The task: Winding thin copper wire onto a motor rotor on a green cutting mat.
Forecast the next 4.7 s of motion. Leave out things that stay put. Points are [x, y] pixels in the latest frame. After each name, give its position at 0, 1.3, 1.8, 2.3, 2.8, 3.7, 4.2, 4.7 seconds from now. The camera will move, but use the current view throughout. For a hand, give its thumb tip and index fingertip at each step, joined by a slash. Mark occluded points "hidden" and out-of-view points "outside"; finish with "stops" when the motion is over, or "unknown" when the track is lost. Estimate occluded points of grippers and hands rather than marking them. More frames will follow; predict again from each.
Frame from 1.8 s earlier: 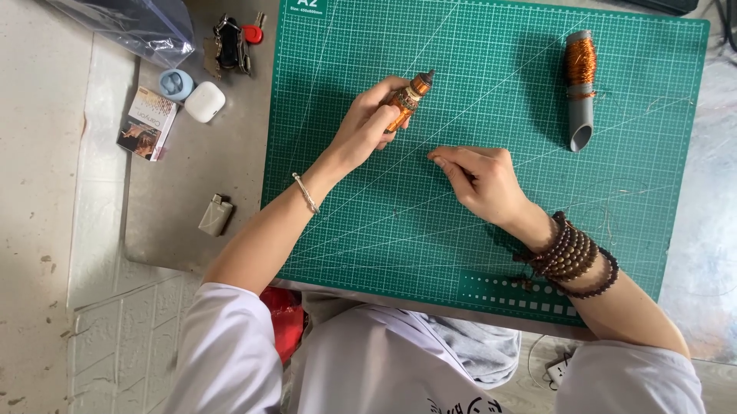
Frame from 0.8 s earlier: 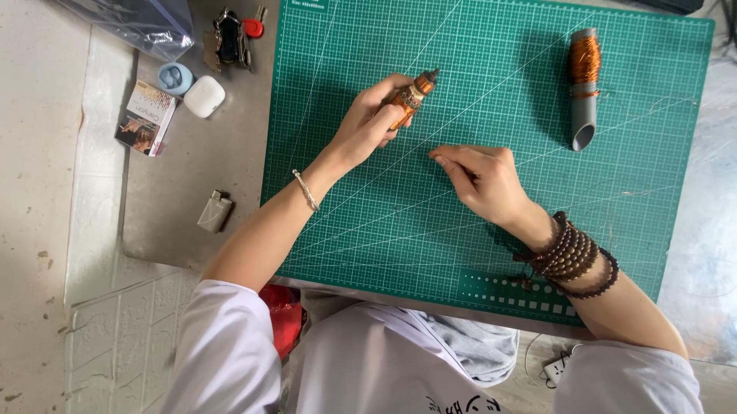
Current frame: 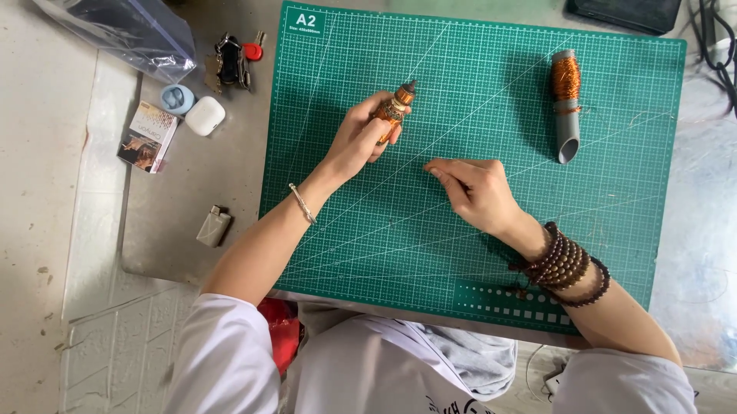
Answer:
motor rotor with copper windings: [389, 118] [383, 118] [382, 117] [384, 116] [380, 112] [378, 114] stops
left hand: [392, 124]/[410, 113] [389, 120]/[404, 105] [387, 120]/[404, 107] [390, 122]/[404, 108] [394, 117]/[401, 101] stops
right hand: [437, 166]/[425, 166] [447, 160]/[437, 160] [448, 159]/[438, 159] [448, 159]/[439, 160] [452, 157]/[441, 156] stops

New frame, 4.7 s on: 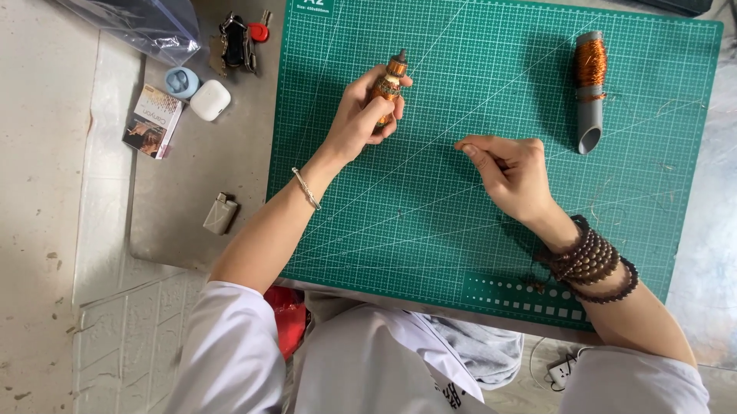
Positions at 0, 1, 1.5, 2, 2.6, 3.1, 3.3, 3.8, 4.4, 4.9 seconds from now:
motor rotor with copper windings: [385, 98] [388, 100] [394, 97] [404, 96] [432, 119] [432, 121] [424, 118] [429, 120] [391, 82] [360, 56]
left hand: [394, 101]/[411, 88] [394, 100]/[414, 84] [403, 96]/[414, 69] [405, 98]/[416, 68] [432, 129]/[447, 94] [429, 132]/[445, 94] [431, 127]/[441, 88] [435, 132]/[443, 90] [399, 91]/[397, 55] [367, 68]/[355, 29]
right hand: [469, 147]/[457, 144] [469, 147]/[458, 146] [467, 145]/[456, 144] [455, 152]/[444, 150] [474, 124]/[460, 108] [459, 137]/[450, 146] [451, 141]/[451, 146] [449, 160]/[447, 158] [480, 137]/[483, 150] [513, 118]/[518, 139]

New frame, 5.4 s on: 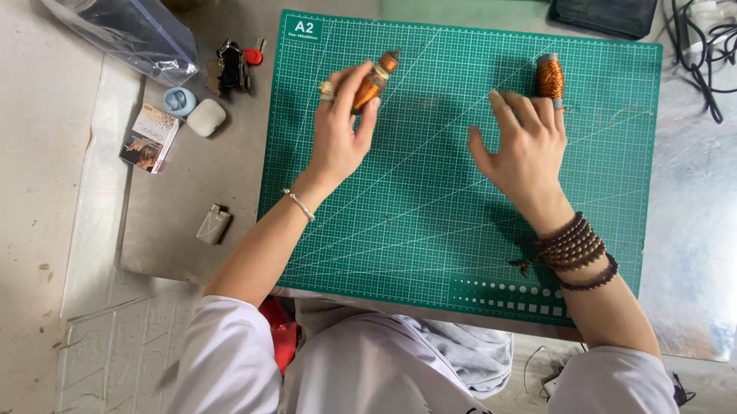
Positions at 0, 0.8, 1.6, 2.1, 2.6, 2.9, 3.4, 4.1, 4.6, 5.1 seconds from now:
motor rotor with copper windings: [367, 91] [421, 148] [423, 149] stops
left hand: [376, 101]/[370, 66] [428, 158]/[437, 133] [432, 162]/[437, 135] [432, 165]/[439, 133] [429, 163]/[438, 132] [431, 164]/[439, 134] [431, 165]/[437, 138] [431, 166]/[438, 135] [432, 170]/[430, 142] [430, 161]/[427, 147]
right hand: [471, 121]/[492, 96] [448, 147]/[448, 121] [440, 154]/[438, 132] [439, 156]/[439, 137] [438, 156]/[439, 136] [437, 155]/[438, 134] [435, 158]/[438, 135] [438, 156]/[442, 139] [436, 156]/[445, 137] [436, 163]/[443, 144]

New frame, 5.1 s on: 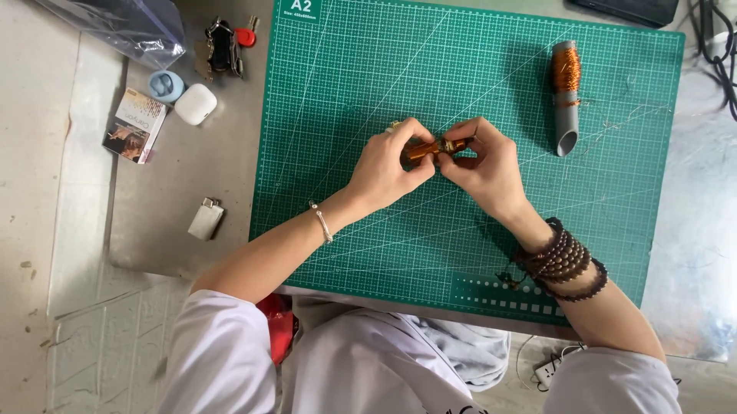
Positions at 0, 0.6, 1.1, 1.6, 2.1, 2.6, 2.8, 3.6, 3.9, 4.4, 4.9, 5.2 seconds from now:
left hand: [434, 156]/[432, 141] [426, 155]/[426, 142] [426, 154]/[423, 145] [426, 157]/[425, 147] [428, 160]/[426, 151] [430, 159]/[426, 151] [434, 159]/[428, 150] [432, 158]/[436, 132] [436, 162]/[435, 136] [438, 160]/[436, 138] [434, 154]/[445, 128] [434, 150]/[443, 129]

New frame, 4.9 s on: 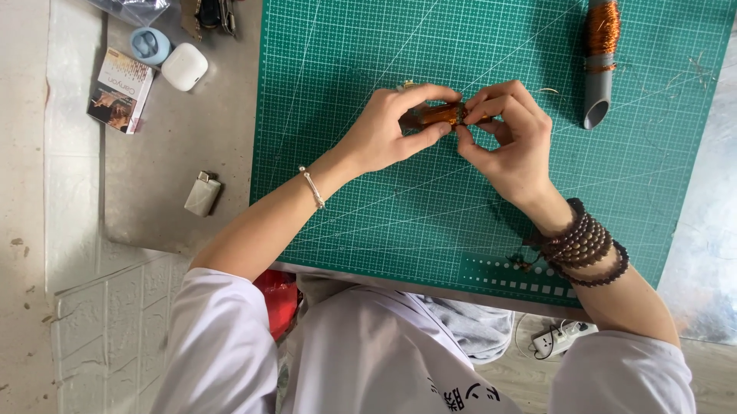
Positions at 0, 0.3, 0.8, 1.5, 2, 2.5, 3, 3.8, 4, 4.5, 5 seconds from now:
motor rotor with copper windings: [439, 115] [440, 115] [439, 114] [438, 115] [439, 115] [439, 105] [426, 94] [399, 72] [393, 69] [365, 60] [374, 58]
left hand: [449, 126]/[462, 96] [448, 121]/[460, 98] [449, 122]/[460, 98] [444, 125]/[452, 103] [447, 125]/[453, 103] [448, 112]/[453, 88] [420, 77]/[442, 69] [422, 74]/[431, 56] [422, 82]/[422, 59] [399, 50]/[400, 47] [405, 57]/[401, 50]
right hand: [458, 125]/[467, 119] [460, 125]/[470, 121] [459, 122]/[469, 102] [457, 127]/[460, 96] [454, 126]/[458, 97] [460, 112]/[466, 81] [461, 118]/[445, 123] [484, 102]/[469, 110] [496, 90]/[484, 98] [522, 73]/[510, 79] [579, 44]/[573, 50]

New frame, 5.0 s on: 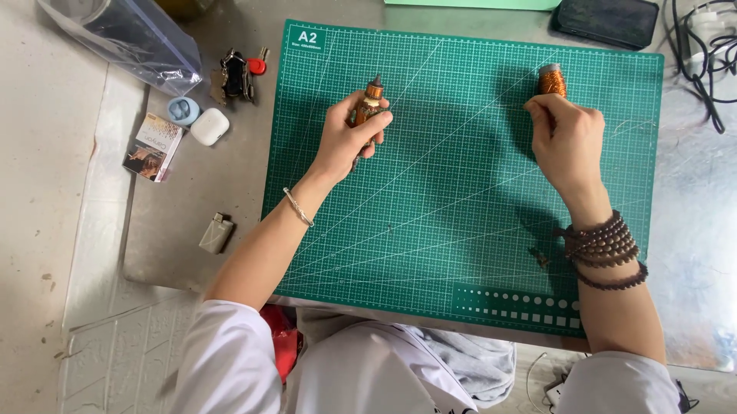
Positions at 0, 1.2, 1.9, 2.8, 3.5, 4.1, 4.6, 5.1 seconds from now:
motor rotor with copper windings: [366, 117] [403, 148] [357, 122] [381, 132] [396, 150] [372, 148] [354, 134] [348, 113]
left hand: [391, 116]/[388, 111] [429, 161]/[427, 140] [386, 112]/[382, 104] [402, 128]/[406, 128] [421, 153]/[424, 138] [393, 124]/[405, 107] [379, 108]/[379, 94] [371, 98]/[371, 94]
right hand: [533, 103]/[529, 108] [439, 155]/[430, 156] [511, 111]/[503, 120] [478, 130]/[499, 85] [439, 163]/[426, 168] [477, 145]/[463, 151] [533, 120]/[523, 130] [558, 110]/[548, 121]

